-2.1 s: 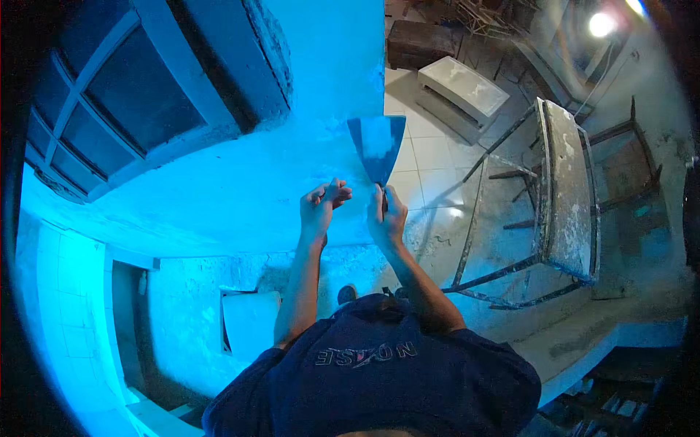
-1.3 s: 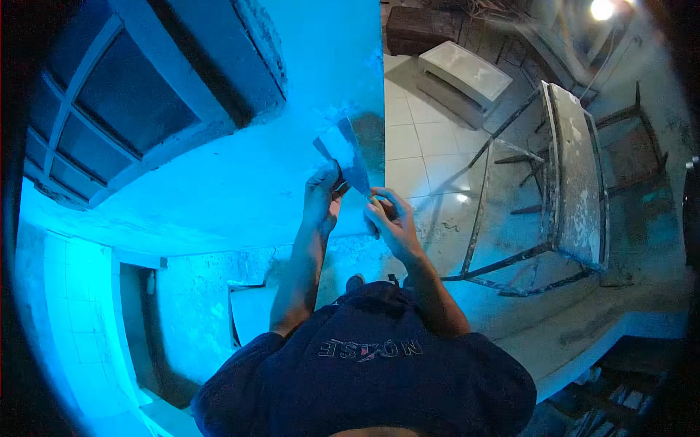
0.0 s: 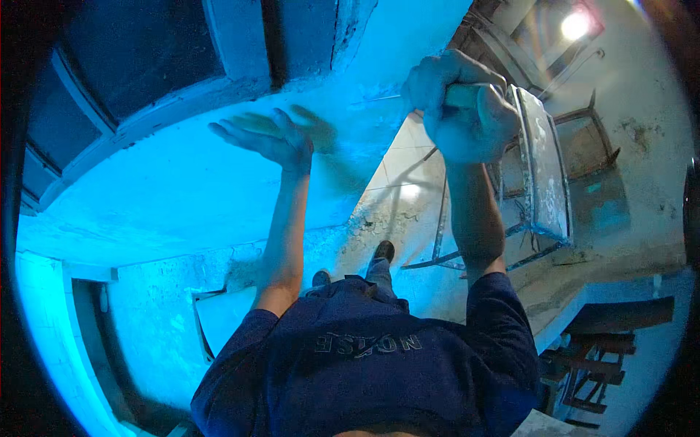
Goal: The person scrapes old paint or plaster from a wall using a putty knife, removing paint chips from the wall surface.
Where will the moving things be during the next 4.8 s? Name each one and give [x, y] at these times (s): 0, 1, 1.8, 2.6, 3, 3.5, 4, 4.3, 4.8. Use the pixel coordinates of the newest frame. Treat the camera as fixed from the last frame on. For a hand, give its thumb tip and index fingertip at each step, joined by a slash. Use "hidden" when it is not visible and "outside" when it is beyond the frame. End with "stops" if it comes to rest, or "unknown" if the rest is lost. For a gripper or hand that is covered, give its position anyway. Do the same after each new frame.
metal putty knife with pale handle: [443, 96] [399, 101] [393, 113] [400, 122] [412, 126] [416, 123] [411, 125] [406, 127] [410, 132]
left hand: [267, 112]/[223, 119] [305, 99]/[249, 99] unknown
right hand: [487, 91]/[432, 106] [401, 163]/[405, 143] [381, 168]/[389, 153] [376, 179]/[375, 153] [387, 180]/[387, 163] [379, 168]/[386, 154] [388, 176]/[390, 167] [392, 185]/[386, 159] [383, 182]/[389, 168]

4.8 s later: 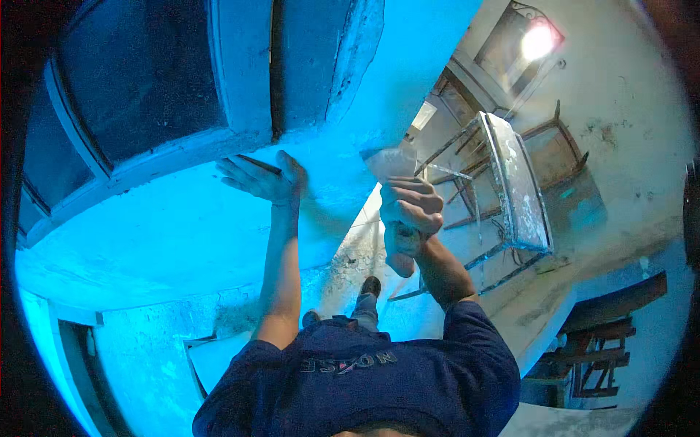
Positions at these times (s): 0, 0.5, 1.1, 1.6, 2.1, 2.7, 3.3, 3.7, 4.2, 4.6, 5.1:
metal putty knife with pale handle: [395, 176] [433, 261] [444, 268] [471, 223] [475, 220] [455, 278] [413, 310] [416, 306] [384, 301] [357, 297] [313, 413]
left hand: [281, 151]/[228, 157] [287, 181]/[239, 183] [345, 184]/[334, 176] [358, 185]/[360, 171] [370, 186]/[343, 173] [412, 293]/[409, 295] [397, 299]/[393, 313] [386, 302]/[382, 301] [354, 306]/[351, 310] [329, 316]/[331, 323] outside
right hand: [374, 225]/[379, 211] [435, 263]/[426, 260] [438, 263]/[433, 267] [468, 220]/[462, 225] [469, 215]/[467, 221] [488, 248]/[474, 258] [430, 310]/[425, 309] [428, 314]/[431, 317] [400, 308]/[397, 301] [377, 304]/[377, 298] [338, 400]/[330, 390]

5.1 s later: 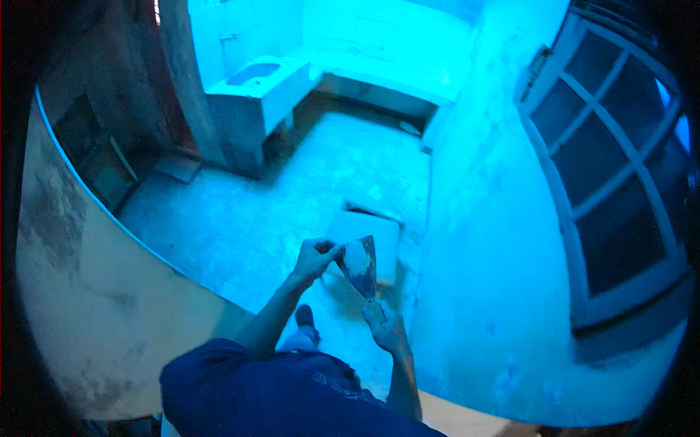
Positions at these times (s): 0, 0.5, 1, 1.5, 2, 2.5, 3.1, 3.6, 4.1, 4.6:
metal putty knife with pale handle: [365, 282] [286, 220] [265, 174] [194, 156] [167, 130] [178, 86] [183, 81] [177, 69] [177, 65] [168, 78]
left hand: [342, 248]/[342, 252] [248, 182]/[254, 187] [205, 167]/[210, 171] [164, 179]/[168, 181] [129, 186]/[133, 188] [135, 139]/[138, 141] [158, 89]/[160, 90] [175, 61]/[168, 56] [177, 62]/[175, 56] [178, 63]/[174, 58]
right hand: [366, 308]/[372, 309] [296, 239]/[306, 244] [276, 184]/[282, 192] [205, 160]/[206, 162] [174, 129]/[177, 134] [178, 91]/[178, 97] [177, 85]/[176, 90] [171, 74]/[169, 79] [174, 66]/[171, 71] [171, 74]/[170, 75]

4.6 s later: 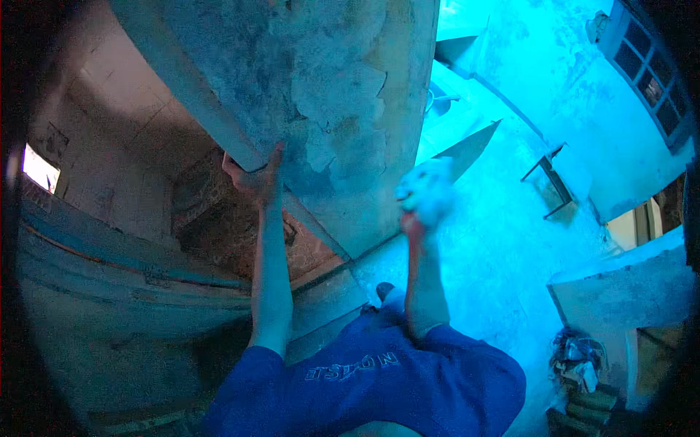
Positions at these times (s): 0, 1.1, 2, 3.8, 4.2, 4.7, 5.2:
metal putty knife with pale handle: [421, 188] [371, 144] [469, 197] outside outside outside outside
left hand: [277, 146]/[227, 149] [289, 134]/[251, 138] [291, 138]/[244, 137] [249, 148]/[224, 157] [254, 145]/[228, 154] [257, 141]/[227, 153] [249, 147]/[221, 158]
right hand: [444, 165]/[423, 173] [373, 151]/[356, 169] [505, 178]/[517, 182] outside unknown

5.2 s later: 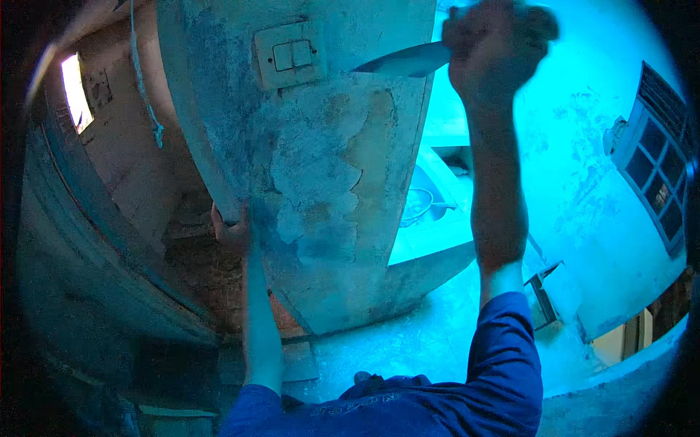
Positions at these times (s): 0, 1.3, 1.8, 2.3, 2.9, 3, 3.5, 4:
metal putty knife with pale handle: [429, 56] [414, 77] [402, 99] [441, 274] [483, 347] [485, 345] [480, 358] [496, 359]
left hand: [240, 201]/[216, 199] [243, 197]/[217, 196] [245, 194]/[219, 194] [232, 193]/[216, 196] [347, 302]/[343, 304] [351, 304]/[346, 306] [341, 305]/[336, 307] [346, 300]/[340, 302]
right hand: outside [483, 21]/[487, 41] [496, 32]/[493, 66] [483, 259]/[478, 271] [558, 383]/[569, 373] [569, 361]/[554, 369] [576, 368]/[575, 381] [598, 373]/[607, 375]

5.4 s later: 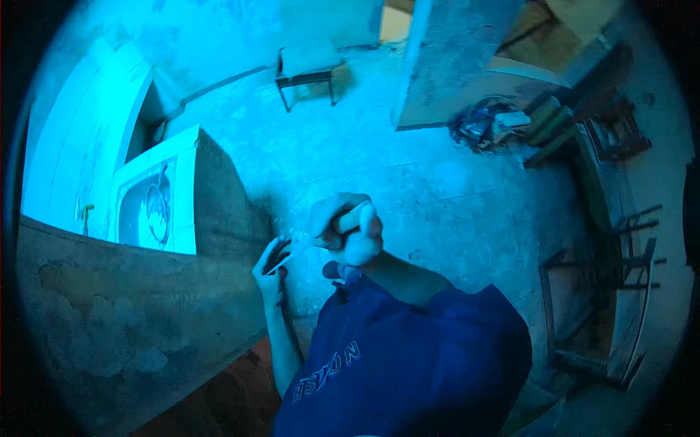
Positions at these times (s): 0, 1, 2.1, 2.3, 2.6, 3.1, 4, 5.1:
metal putty knife with pale handle: [312, 240] [485, 152] [535, 107] [539, 108] [538, 89] [540, 73] [543, 108] [513, 99]
left hand: [278, 263]/[276, 238] [443, 138]/[444, 141] [516, 77]/[516, 82] [514, 70]/[513, 75] [509, 59]/[510, 63] [522, 62]/[522, 66] [524, 76]/[521, 77] [527, 72]/[524, 69]
right hand: [372, 215]/[319, 237] [506, 163]/[501, 162] [539, 115]/[539, 122] [543, 114]/[541, 120] [546, 98]/[545, 102] [549, 81]/[547, 86] [551, 112]/[552, 120] [518, 105]/[520, 110]

